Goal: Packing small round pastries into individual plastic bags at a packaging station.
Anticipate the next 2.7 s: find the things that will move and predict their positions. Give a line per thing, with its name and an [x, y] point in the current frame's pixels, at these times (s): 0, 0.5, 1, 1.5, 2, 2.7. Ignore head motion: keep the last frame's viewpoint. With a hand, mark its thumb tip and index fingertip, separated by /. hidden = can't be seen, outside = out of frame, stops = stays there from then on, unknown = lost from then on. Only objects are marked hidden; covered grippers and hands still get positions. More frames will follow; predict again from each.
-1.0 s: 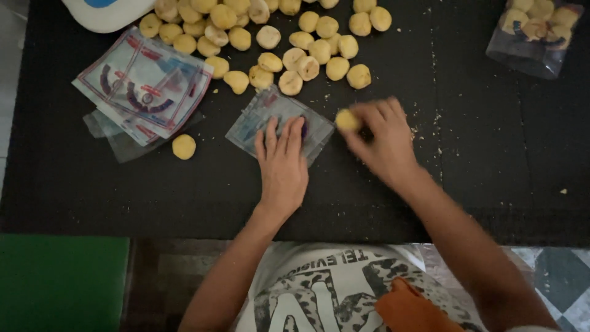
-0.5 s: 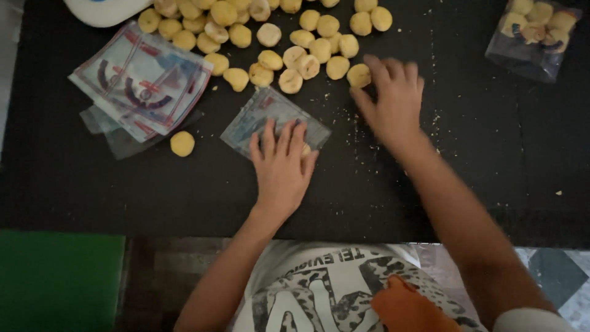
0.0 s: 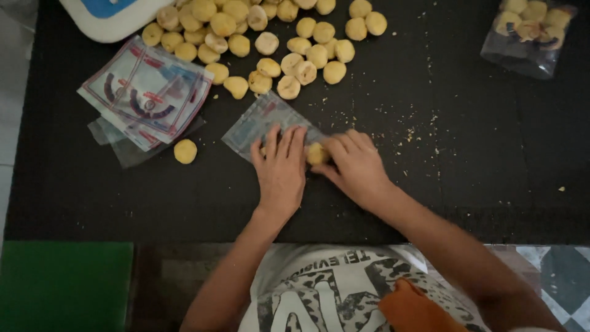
clear printed plastic bag: [274, 132] [263, 137] [258, 136] [262, 148] [265, 141] [273, 128]
round yellow pastry: [316, 153] [299, 140] [291, 140] [280, 124] [280, 109] [280, 109]
round yellow pastry: [265, 150] [256, 149] [245, 147] [235, 146] [240, 133] [240, 133]
round pale yellow pastry: [305, 72] [305, 72] [305, 72] [305, 72] [305, 72] [324, 148]
left hand: [305, 146]/[305, 127] [285, 157]/[289, 134] [277, 159]/[282, 140] [252, 168]/[251, 153] [251, 169]/[251, 145] [291, 152]/[289, 133]
right hand: [317, 167]/[324, 147] [307, 151]/[309, 150] [299, 149]/[298, 148] [303, 160]/[287, 135] [303, 156]/[285, 135] [324, 155]/[320, 139]

